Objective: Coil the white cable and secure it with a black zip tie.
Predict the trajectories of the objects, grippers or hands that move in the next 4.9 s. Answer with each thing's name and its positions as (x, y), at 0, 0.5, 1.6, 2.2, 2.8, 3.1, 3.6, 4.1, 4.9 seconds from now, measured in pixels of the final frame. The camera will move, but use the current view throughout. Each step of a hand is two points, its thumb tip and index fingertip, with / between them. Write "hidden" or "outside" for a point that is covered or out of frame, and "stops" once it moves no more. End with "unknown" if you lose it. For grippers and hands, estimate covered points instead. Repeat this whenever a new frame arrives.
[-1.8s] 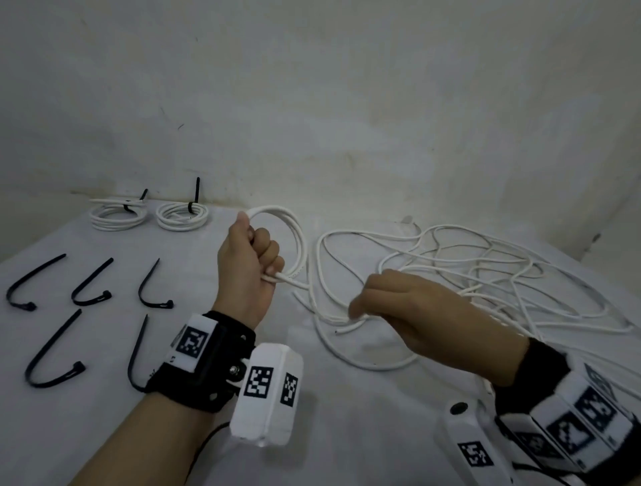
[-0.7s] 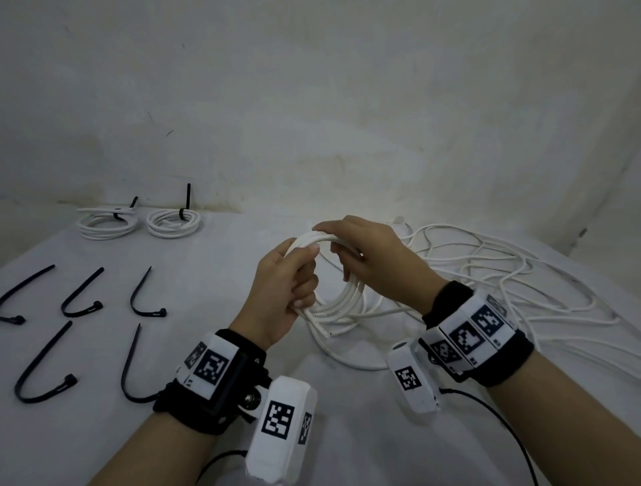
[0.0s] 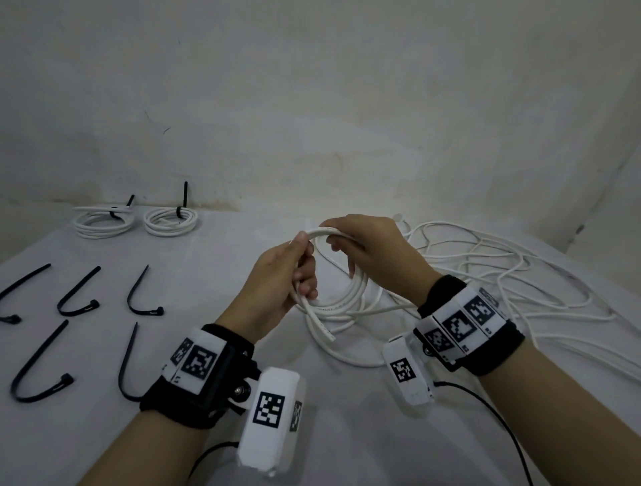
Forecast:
white cable: (332, 275) (286, 247) (271, 243) (329, 278) (294, 248) (275, 238) (243, 228) (271, 234) (249, 232)
left hand: (302, 231)/(312, 257) (247, 217)/(251, 240) (232, 217)/(246, 237) (304, 232)/(323, 261) (259, 216)/(263, 242) (233, 210)/(241, 235) (203, 205)/(213, 229) (230, 208)/(239, 234) (204, 208)/(217, 233)
right hand: (330, 234)/(319, 233) (430, 291)/(438, 303) (380, 294)/(341, 299) (325, 236)/(324, 236) (381, 288)/(376, 279) (397, 290)/(397, 289) (430, 236)/(429, 237) (348, 256)/(345, 240) (388, 265)/(358, 257)

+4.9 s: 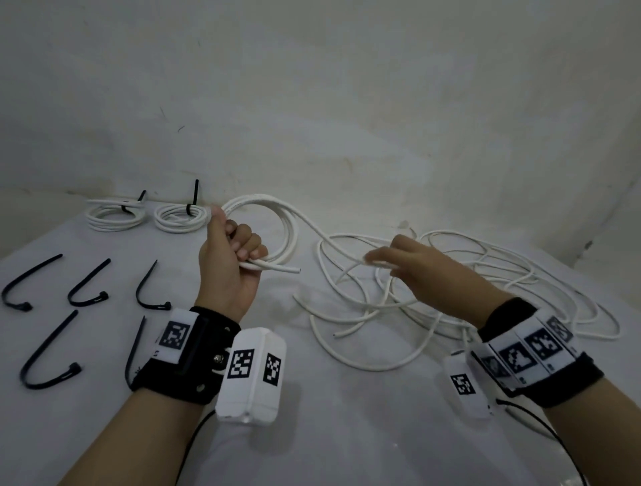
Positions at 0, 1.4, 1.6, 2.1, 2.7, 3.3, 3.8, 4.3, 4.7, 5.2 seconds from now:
white cable: (260, 231) (338, 284) (340, 285) (341, 282) (332, 285) (327, 287) (328, 285) (325, 279) (319, 287) (311, 290)
left hand: (217, 206)/(229, 231) (324, 238)/(314, 265) (311, 230)/(309, 265) (310, 222)/(308, 262) (311, 226)/(313, 261) (320, 235)/(319, 238) (332, 241)/(320, 227) (305, 228)/(309, 228) (300, 233)/(313, 239) (294, 236)/(313, 243)
right hand: (395, 271)/(366, 262) (356, 225)/(353, 224) (351, 226)/(350, 228) (349, 233)/(337, 232) (322, 256)/(324, 228) (342, 272)/(334, 247) (343, 263)/(341, 248) (333, 257)/(329, 228) (338, 259)/(335, 253) (327, 260)/(326, 250)

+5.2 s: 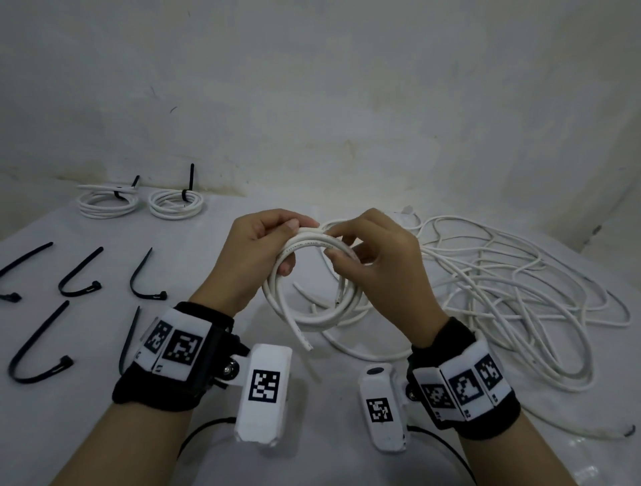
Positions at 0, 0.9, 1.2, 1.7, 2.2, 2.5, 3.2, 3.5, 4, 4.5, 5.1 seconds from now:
white cable: (312, 279) (323, 264) (322, 261) (326, 267) (313, 239) (314, 253) (299, 238) (314, 252) (303, 256) (300, 260) (322, 243)
black zip tie: (125, 348) (125, 348) (125, 348) (125, 348) (125, 348) (125, 348) (125, 348) (125, 348) (125, 348) (123, 344) (291, 275)
left hand: (294, 221)/(315, 229) (325, 224)/(321, 216) (324, 218)/(320, 212) (317, 218)/(323, 222) (298, 211)/(290, 192) (299, 216)/(303, 206) (266, 193)/(270, 228) (290, 204)/(289, 240) (198, 249)/(176, 285) (138, 326)/(128, 338) (289, 273)/(292, 280)
right hand: (330, 247)/(328, 237) (333, 246)/(332, 237) (329, 243)/(326, 236) (323, 239)/(332, 242) (331, 205)/(328, 212) (328, 225)/(327, 229) (327, 185)/(303, 213) (344, 191)/(329, 238) (326, 202)/(327, 244) (324, 203)/(325, 249) (354, 195)/(340, 242)

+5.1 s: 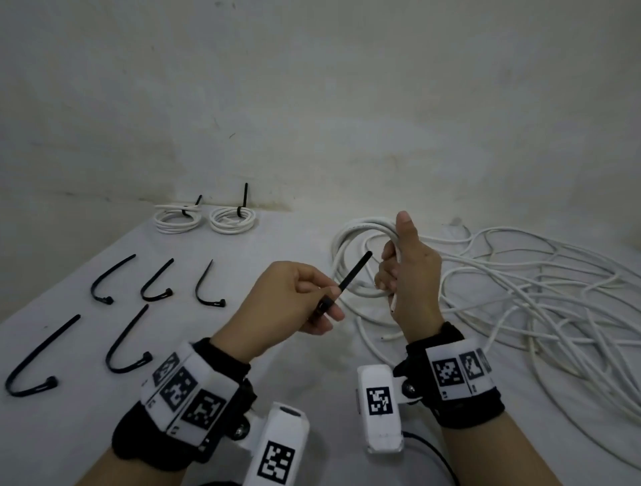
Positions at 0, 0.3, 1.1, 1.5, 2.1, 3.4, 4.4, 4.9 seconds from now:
white cable: (368, 258) (357, 258) (360, 264) (349, 272) (333, 278) (345, 293) (345, 295) (342, 303)
black zip tie: (340, 288) (352, 250) (361, 244) (358, 217) (338, 218) (352, 249) (357, 254) (363, 253)
left hand: (337, 285)/(339, 292) (348, 254)/(354, 258) (354, 255)/(353, 254) (365, 234)/(352, 211) (342, 238)/(332, 229) (353, 244)/(351, 236) (362, 248)/(358, 240) (366, 265)/(359, 254)
right hand: (400, 211)/(386, 256) (379, 216)/(367, 251) (383, 221)/(372, 259) (369, 225)/(367, 252) (348, 235)/(333, 256) (363, 251)/(361, 237) (362, 249)/(375, 235) (372, 230)/(377, 231)

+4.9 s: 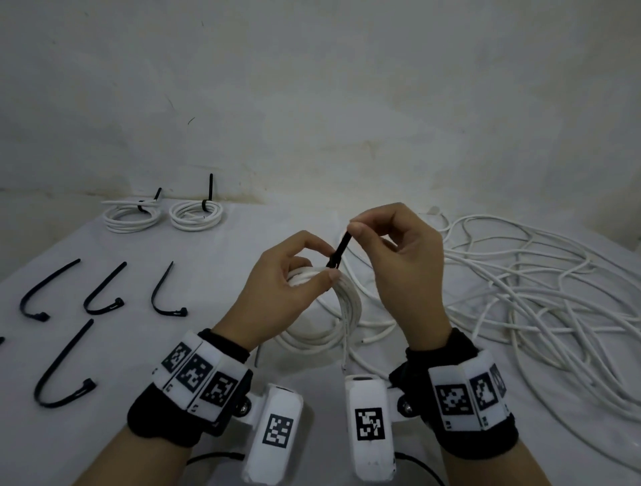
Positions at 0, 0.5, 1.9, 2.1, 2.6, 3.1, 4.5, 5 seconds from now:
white cable: (317, 310) (318, 293) (296, 317) (295, 318) (295, 319) (313, 287) (325, 261) (326, 261)
black zip tie: (337, 257) (317, 235) (296, 265) (297, 264) (300, 262) (333, 231) (331, 203) (337, 202)
left hand: (342, 266)/(334, 254) (306, 229)/(313, 225) (305, 246)/(303, 246) (303, 244)/(299, 244) (307, 249)/(302, 249) (307, 244)/(309, 264) (312, 260)/(311, 256) (335, 295)/(312, 254)
right hand: (348, 226)/(353, 227) (307, 259)/(313, 226) (293, 278)/(301, 267) (292, 279)/(304, 273) (293, 277)/(305, 275) (329, 243)/(331, 234) (344, 229)/(337, 240) (349, 230)/(338, 238)

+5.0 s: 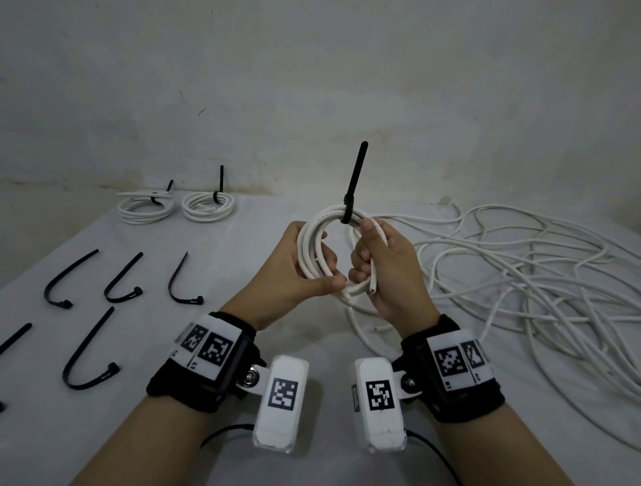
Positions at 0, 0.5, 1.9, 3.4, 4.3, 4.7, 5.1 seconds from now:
white cable: (340, 250) (336, 249) (318, 246) (277, 205) (272, 206) (266, 202) (266, 202)
black zip tie: (352, 190) (347, 189) (334, 189) (281, 177) (277, 183) (280, 179) (280, 179)
left hand: (349, 283)/(326, 242) (337, 263)/(319, 241) (291, 215)/(306, 226) (266, 203)/(270, 211) (279, 213)/(263, 209) (310, 208)/(309, 207) (357, 273)/(360, 274)
right hand: (363, 219)/(352, 227) (358, 218)/(348, 227) (334, 247)/(331, 228) (342, 275)/(335, 271) (337, 278)/(330, 277) (341, 258)/(331, 261) (397, 329)/(394, 324)

